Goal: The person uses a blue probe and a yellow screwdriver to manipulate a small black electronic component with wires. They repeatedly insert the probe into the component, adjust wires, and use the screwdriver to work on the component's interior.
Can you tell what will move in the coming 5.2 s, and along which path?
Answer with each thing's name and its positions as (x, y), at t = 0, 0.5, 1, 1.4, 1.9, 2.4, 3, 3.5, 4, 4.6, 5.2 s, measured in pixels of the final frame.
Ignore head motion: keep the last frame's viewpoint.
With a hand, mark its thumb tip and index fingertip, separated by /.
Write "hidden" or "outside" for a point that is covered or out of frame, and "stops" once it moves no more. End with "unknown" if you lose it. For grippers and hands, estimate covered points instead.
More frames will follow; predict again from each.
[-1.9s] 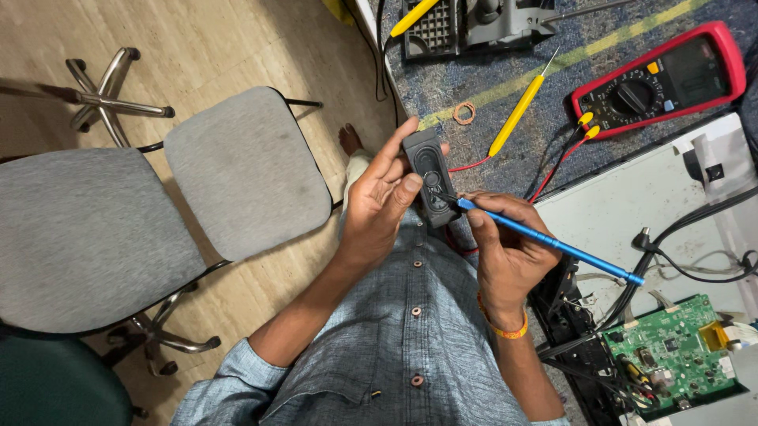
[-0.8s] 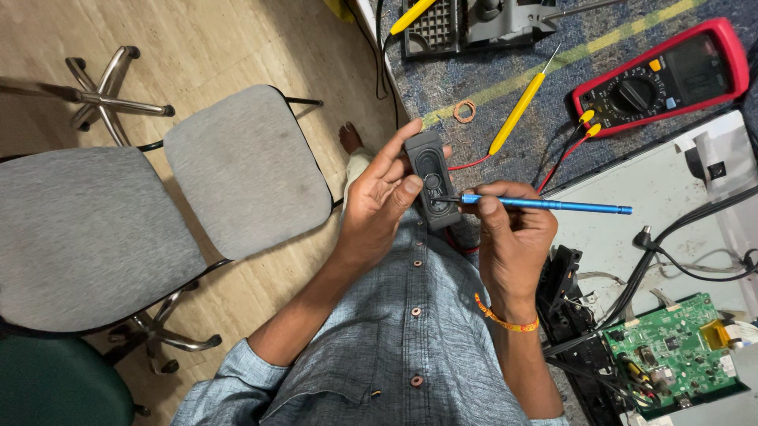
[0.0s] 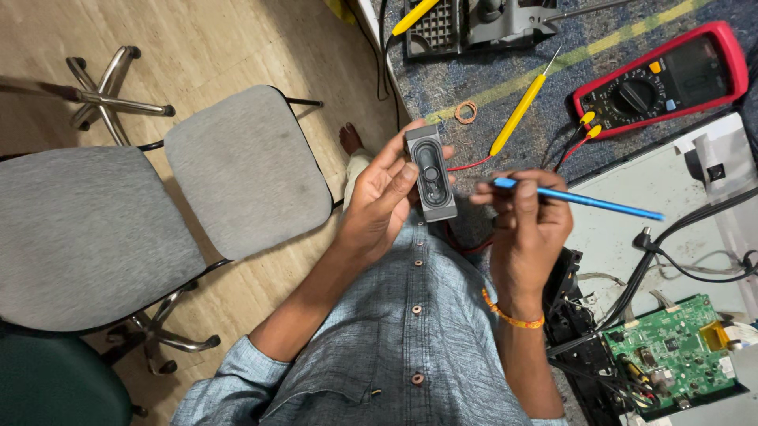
small black rectangular speaker: (431, 174) (431, 174) (421, 178) (419, 173) (442, 183) (444, 183) (442, 185) (464, 171) (482, 155) (483, 121) (495, 129)
blue probe tool: (566, 198) (568, 124) (552, 101) (569, 102) stops
left hand: (412, 164)/(423, 123) (418, 172)/(417, 121) (409, 173)/(413, 125) (398, 160)/(404, 144) (404, 167)/(393, 182) (409, 162)/(388, 184) (427, 145)/(404, 160) (498, 129)/(464, 126) (464, 106)/(467, 74) (448, 109)/(452, 80) (428, 181)/(428, 163)
right hand: (529, 184)/(519, 179) (518, 145)/(545, 132) (517, 136)/(550, 121) (448, 214)/(457, 193) (487, 186)/(482, 179) (487, 186)/(479, 180) (454, 216)/(472, 187) (455, 196)/(474, 173) (470, 180)/(483, 167) (467, 145)/(490, 136) outside

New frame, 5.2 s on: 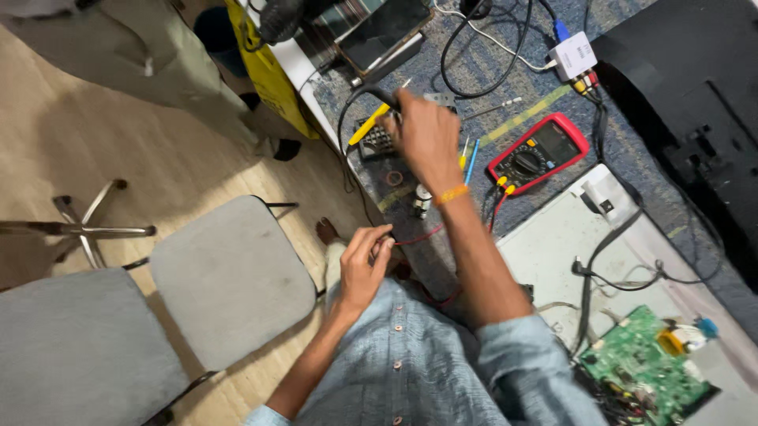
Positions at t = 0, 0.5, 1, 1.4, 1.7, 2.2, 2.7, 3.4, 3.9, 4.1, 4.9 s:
small black rectangular speaker: (423, 199) (423, 199) (438, 186) (442, 182) (443, 181) (446, 180) (446, 180) (441, 199) stops
grey soldering iron: (393, 103) (480, 208) (462, 265) (456, 254) (456, 251) (455, 251) (459, 249) (466, 253) (293, 395) (284, 369) (389, 265)
left hand: (388, 240)/(386, 227) (302, 209)/(299, 199) (427, 225)/(429, 164) (422, 220)/(433, 164) (423, 219)/(434, 165) (423, 221)/(435, 166) (423, 221)/(433, 166) (374, 202)/(382, 172) (367, 325)/(372, 323) (386, 335)/(392, 334) (310, 315)/(312, 314)
right hand: (380, 115)/(400, 104) (478, 222)/(482, 197) (455, 268)/(467, 261) (449, 259)/(460, 251) (449, 258)/(459, 250) (448, 259)/(459, 250) (453, 257)/(463, 250) (462, 270)/(475, 259) (315, 396)/(299, 388) (286, 365)/(281, 365) (415, 259)/(402, 260)

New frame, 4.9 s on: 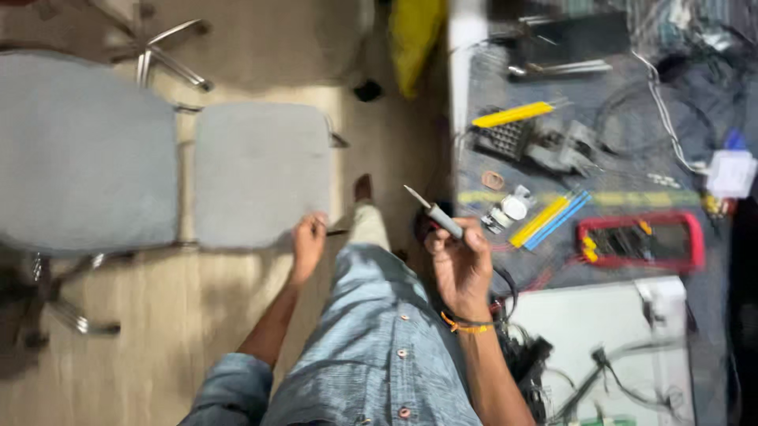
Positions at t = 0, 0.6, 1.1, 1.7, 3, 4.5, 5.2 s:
small black rectangular speaker: (508, 209) (544, 201) (542, 199) (500, 192) stops
grey soldering iron: (448, 224) (590, 300) (589, 297) (529, 266) (529, 263) (529, 264) (585, 283)
left hand: (325, 212)/(326, 212) (518, 180)/(557, 202) (516, 210)/(538, 183) (485, 205)/(496, 179) stops
right hand: (474, 235)/(459, 228) (542, 306)/(553, 290) (537, 298)/(547, 289) (487, 255)/(502, 256) (488, 254)/(503, 254) (488, 255)/(501, 258) (526, 279)/(549, 281)

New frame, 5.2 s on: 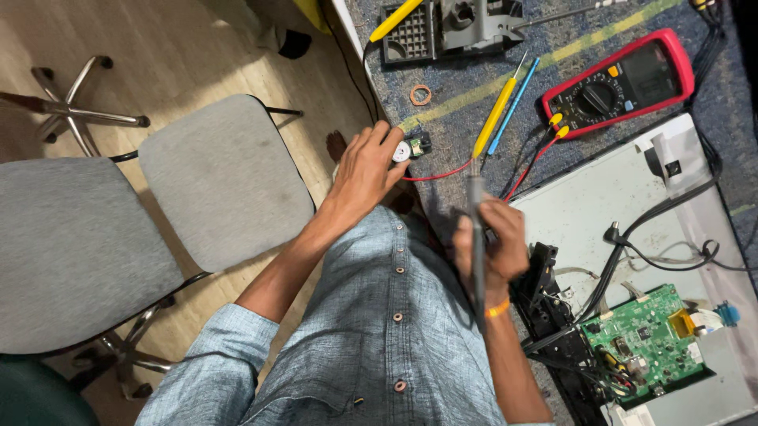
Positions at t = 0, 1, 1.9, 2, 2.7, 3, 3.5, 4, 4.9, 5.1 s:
small black rectangular speaker: (404, 150) (357, 144) (344, 143) (342, 145) (352, 164) (370, 172) (358, 155) (362, 152) (374, 171) (382, 175)
grey soldering iron: (477, 219) outside outside outside outside stops
coil of copper wire: (420, 95) (420, 95) (420, 95) (420, 95) (420, 95) (427, 83) (384, 146) (392, 161) (399, 183) (408, 188)
left hand: (405, 164)/(398, 138) (364, 157)/(345, 137) (352, 156)/(332, 137) (353, 156)/(339, 134) (329, 156)/(369, 144) (347, 165)/(374, 156) (383, 155)/(372, 146) (390, 160)/(383, 147) (401, 176)/(389, 164) (409, 179)/(397, 163)
right hand: (467, 222)/(488, 214) outside outside outside (474, 77)/(476, 70) (439, 86)/(453, 79) (418, 139)/(422, 133) (446, 150)/(447, 137) (422, 175)/(422, 166) (427, 179)/(429, 169)

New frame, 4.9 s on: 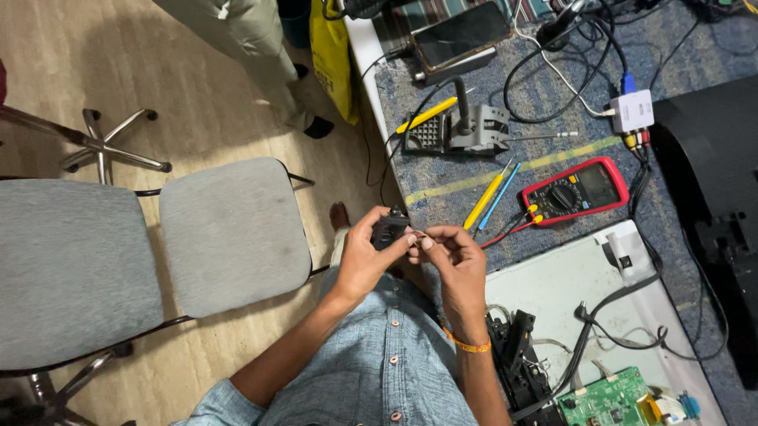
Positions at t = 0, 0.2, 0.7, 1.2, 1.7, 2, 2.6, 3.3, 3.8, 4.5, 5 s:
small black rectangular speaker: (390, 231) (395, 235) (390, 226) (364, 213) (374, 224) (412, 233) (409, 237) (421, 235) (418, 243) (414, 241) (415, 237)
coil of copper wire: (417, 239) (422, 245) (430, 241) (423, 228) (471, 246) (463, 252) (453, 250) (458, 253) (436, 279) (432, 276) (435, 249)
left hand: (411, 238)/(402, 227) (417, 240)/(409, 227) (413, 226)/(408, 211) (384, 208)/(375, 197) (404, 229)/(390, 219) (442, 246)/(428, 228) (444, 247)/(429, 231) (404, 217)/(430, 219) (415, 224)/(428, 215) (378, 209)/(421, 209) (389, 228)/(417, 207)
right hand: (426, 240)/(426, 233) (428, 245)/(430, 237) (451, 249)/(455, 237) (483, 253)/(477, 253) (477, 256)/(480, 252) (461, 263)/(467, 258) (449, 259)/(455, 253) (461, 256)/(463, 254) (463, 259)/(462, 257) (452, 259)/(453, 257) (429, 244)/(434, 237)

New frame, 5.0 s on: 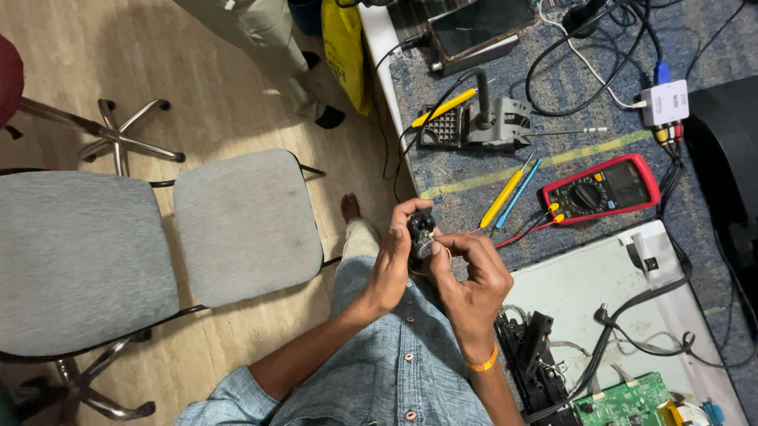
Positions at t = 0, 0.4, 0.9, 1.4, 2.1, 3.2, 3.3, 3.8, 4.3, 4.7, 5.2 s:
small black rectangular speaker: (423, 237) (421, 236) (422, 229) (422, 228) (423, 232) (428, 230) (431, 233) (433, 241) (436, 237) (418, 213) (400, 239)
coil of copper wire: (444, 251) (442, 249) hidden hidden (432, 240) (437, 237) (439, 239) (446, 243) (448, 242) (442, 239) (451, 242)
left hand: (396, 227)/(427, 205) (397, 236)/(426, 204) (406, 237)/(423, 202) (404, 234)/(425, 202) (404, 245)/(426, 199) (412, 252)/(428, 200) (414, 263)/(430, 202) (432, 286)/(433, 210) (433, 278)/(435, 204) (424, 218)/(426, 189) (429, 234)/(432, 234)
right hand: (438, 244)/(444, 237) (434, 243)/(439, 235) (436, 240)/(441, 233) (435, 238)/(440, 229) (435, 243)/(441, 237) (438, 241)/(444, 235) (441, 242)/(446, 238) (446, 246)/(450, 241) (447, 245)/(452, 238) (451, 234)/(452, 231) (444, 239)/(444, 231)

